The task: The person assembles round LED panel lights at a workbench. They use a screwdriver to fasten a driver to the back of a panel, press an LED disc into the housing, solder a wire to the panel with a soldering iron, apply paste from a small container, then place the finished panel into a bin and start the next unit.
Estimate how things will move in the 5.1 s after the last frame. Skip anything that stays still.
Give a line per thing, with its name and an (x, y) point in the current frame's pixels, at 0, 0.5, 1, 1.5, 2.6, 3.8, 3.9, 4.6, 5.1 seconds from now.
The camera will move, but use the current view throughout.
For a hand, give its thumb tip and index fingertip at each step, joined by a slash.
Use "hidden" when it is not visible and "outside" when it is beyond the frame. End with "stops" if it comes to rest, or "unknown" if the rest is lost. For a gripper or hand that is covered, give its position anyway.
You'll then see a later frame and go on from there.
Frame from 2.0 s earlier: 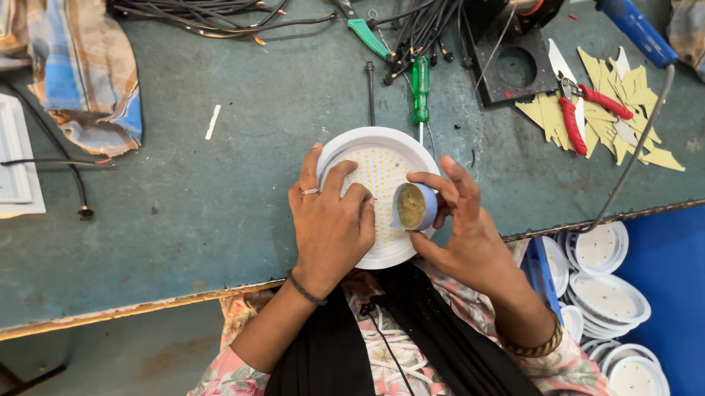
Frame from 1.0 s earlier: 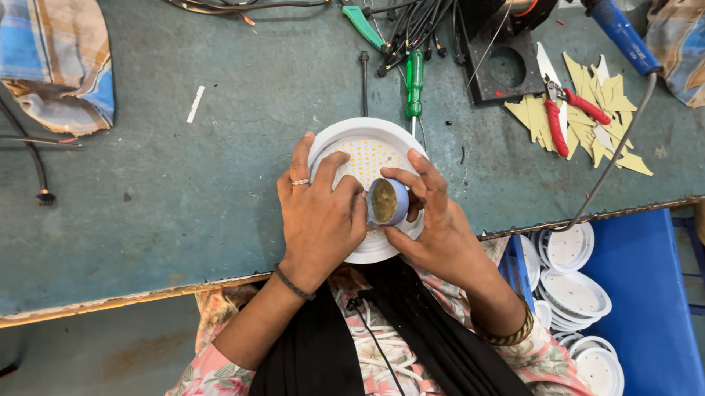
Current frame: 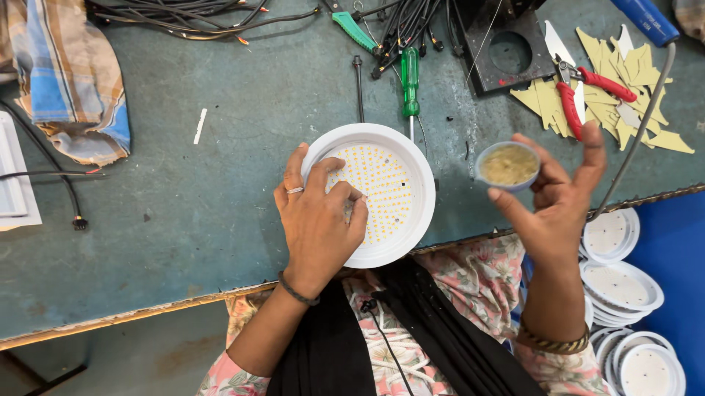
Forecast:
blue soldering iron: (642, 14) (642, 14) (644, 24) (636, 153) (496, 216) (508, 218) (507, 218) (558, 218) (612, 185)
round white LED panel light: (367, 196) (361, 197) (359, 198) (366, 202) (364, 202) (362, 202) (361, 202) (352, 205) (354, 204)
left hand: (359, 200)/(353, 202) (355, 204)/(347, 202) (354, 201)/(347, 200) (358, 207)/(352, 205) (359, 207)/(351, 206) (355, 207)/(348, 204) (355, 206)/(348, 204) (349, 210)/(342, 210) (348, 210)/(344, 207)
right hand: (491, 192)/(585, 136) (506, 163)/(567, 114) outside (645, 175)/(634, 166) (450, 222)/(461, 222) (439, 225)/(444, 221) (440, 225)/(444, 222) (453, 226)/(460, 227) (489, 221)/(516, 218)

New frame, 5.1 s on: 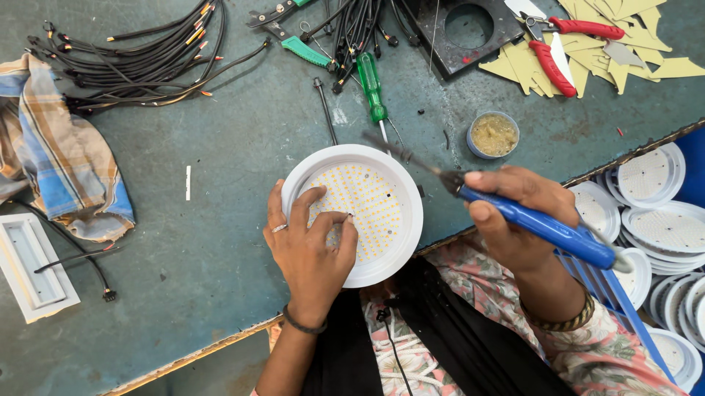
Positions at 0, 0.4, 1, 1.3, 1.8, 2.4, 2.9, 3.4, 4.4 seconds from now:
blue soldering iron: (498, 205) (467, 186) (403, 189) stops
left hand: (347, 222)/(342, 220) (341, 236)/(339, 215) (343, 232)/(339, 215) (343, 231)/(340, 216) (344, 231)/(341, 218) (339, 227)/(340, 218) (342, 229)/(343, 219) (338, 226)/(341, 216) (337, 222)/(341, 213)
right hand: (477, 209)/(509, 198) (447, 204)/(460, 172) (403, 218)/(393, 195) stops

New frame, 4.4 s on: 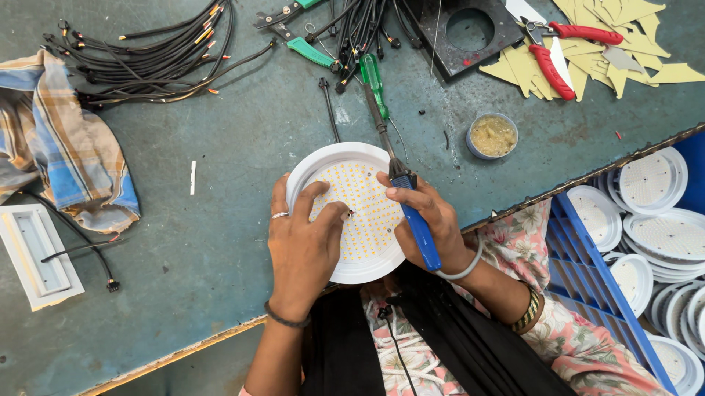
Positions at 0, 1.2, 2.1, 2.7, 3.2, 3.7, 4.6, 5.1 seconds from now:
blue soldering iron: (404, 186) (419, 173) (434, 150) hidden hidden hidden (421, 156) (389, 165)
round white LED panel light: (354, 212) (365, 201) (379, 176) hidden hidden hidden (369, 193) (341, 206)
round white LED panel light: hidden hidden hidden hidden hidden (62, 249) (174, 245) (147, 244)
left hand: (339, 218)/(343, 209) (347, 204)/(349, 195) (359, 182)/(358, 172) unknown
right hand: (404, 219)/(395, 190) (415, 203)/(409, 178) (420, 195)/(429, 157) unknown

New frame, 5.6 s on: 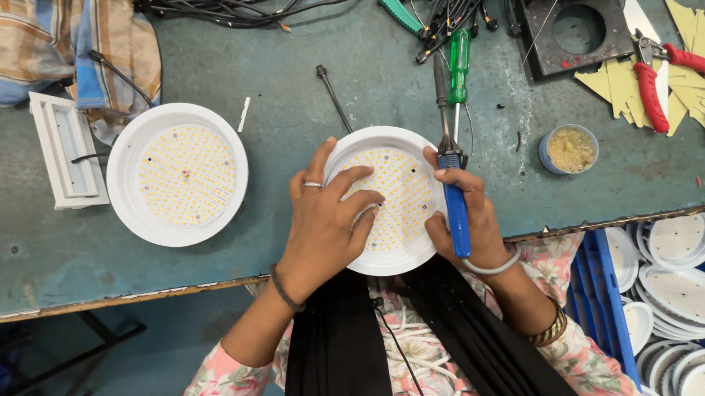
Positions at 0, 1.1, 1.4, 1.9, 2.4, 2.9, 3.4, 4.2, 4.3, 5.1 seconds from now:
small blue paste container: (568, 150) (568, 150) (568, 150) (568, 150) (568, 150) (568, 150) (559, 155) (423, 209) (421, 210) (414, 210)
blue soldering iron: (451, 165) (445, 166) (444, 166) (442, 167) (441, 166) (567, 197) (611, 147) (454, 174) stops
round white LED panel light: (386, 200) (385, 201) (382, 201) (380, 203) (377, 202) (374, 206) (367, 210) (391, 206) stops
left hand: (370, 213)/(377, 204) (374, 211)/(378, 209) (375, 211)/(375, 207) (379, 211)/(372, 211) (373, 209)/(365, 206) (366, 210)/(366, 207) (364, 213)/(362, 207) (386, 211)/(381, 204) stops
right hand: (436, 214)/(445, 177) (435, 214)/(441, 176) (434, 214)/(440, 177) (433, 215)/(439, 178) (429, 213)/(436, 177) (501, 219)/(552, 201) (526, 177)/(602, 148) (424, 234)/(440, 189) (424, 232)/(436, 189) (418, 235)/(437, 188)

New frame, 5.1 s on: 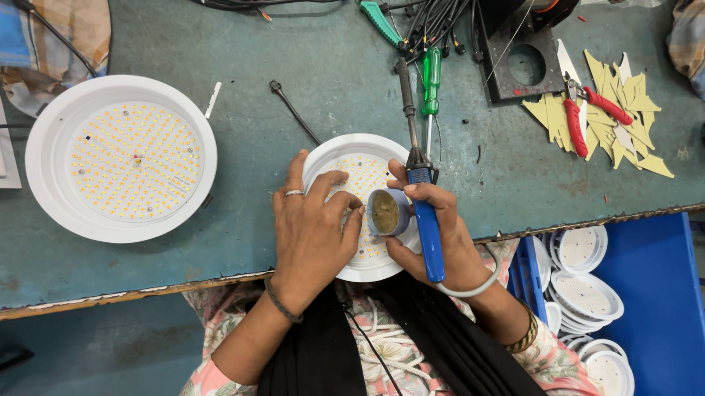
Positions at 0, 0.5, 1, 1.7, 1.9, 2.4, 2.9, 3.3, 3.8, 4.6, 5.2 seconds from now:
small blue paste container: (388, 212) (387, 215) (383, 216) (385, 210) (387, 209) (404, 203) (503, 175) (514, 166) (507, 170) stops
blue soldering iron: (420, 179) (418, 181) (421, 180) (431, 174) (431, 174) (456, 172) (584, 167) (583, 163) (560, 196) (490, 214) (487, 215)
right hand: (385, 238)/(410, 192) (386, 242)/(407, 195) (381, 245)/(413, 192) (386, 241)/(420, 187) (388, 238)/(422, 187) (403, 230)/(447, 183) (487, 199)/(572, 179) (500, 179)/(573, 164) (553, 214)/(571, 183) (473, 205)/(469, 201) (460, 207)/(461, 205)

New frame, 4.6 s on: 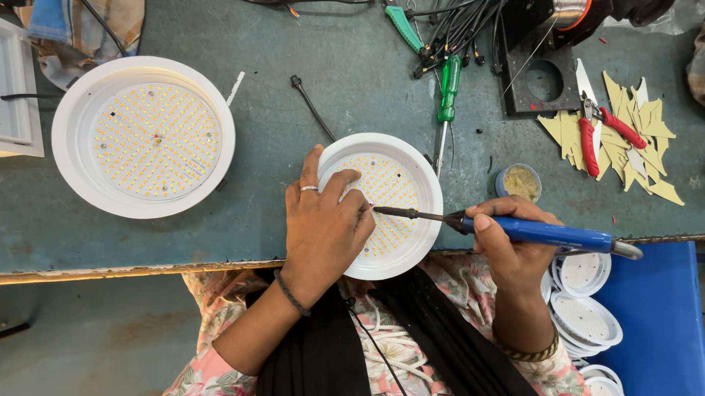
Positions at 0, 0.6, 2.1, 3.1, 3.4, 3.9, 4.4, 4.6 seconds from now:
blue soldering iron: (498, 227) (495, 227) (492, 226) (491, 227) (525, 229) (582, 210) (554, 197) (559, 198)
right hand: (482, 216)/(478, 212) (469, 217)/(470, 215) (465, 215)/(464, 212) (462, 216)/(461, 213) (504, 214)/(507, 205) (570, 192)/(564, 189) (537, 181)/(533, 180) (547, 183)/(543, 180)

